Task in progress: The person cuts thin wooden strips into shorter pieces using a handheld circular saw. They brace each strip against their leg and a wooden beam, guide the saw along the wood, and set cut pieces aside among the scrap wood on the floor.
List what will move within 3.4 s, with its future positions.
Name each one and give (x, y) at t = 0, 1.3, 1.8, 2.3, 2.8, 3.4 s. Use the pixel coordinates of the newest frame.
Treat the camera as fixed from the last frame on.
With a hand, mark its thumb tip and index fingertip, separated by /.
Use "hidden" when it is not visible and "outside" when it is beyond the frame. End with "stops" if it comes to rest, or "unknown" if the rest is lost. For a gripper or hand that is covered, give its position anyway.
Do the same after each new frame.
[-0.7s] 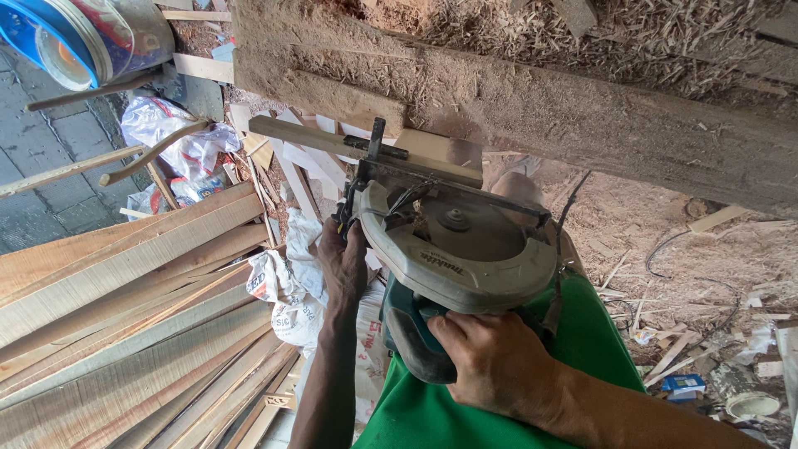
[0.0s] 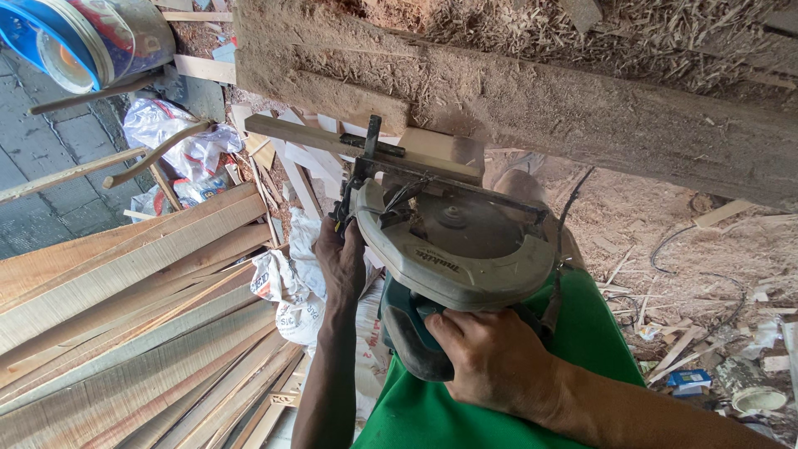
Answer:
Makita circular saw with guide fence: (446, 254) (432, 254) (428, 250) (407, 241) (334, 208) (428, 281)
black and yellow pliers: (342, 211) (331, 212) (327, 211) (310, 204) (305, 222) (300, 244)
left hand: (354, 220)/(359, 214) (344, 221)/(349, 218) (338, 219)/(343, 218) (324, 209)/(330, 207) (253, 187)/(263, 177) (323, 258)/(319, 253)
right hand: (449, 366)/(434, 328) (433, 361)/(419, 325) (426, 359)/(411, 323) (412, 349)/(397, 322) (321, 299)/(318, 282) (450, 393)/(432, 348)

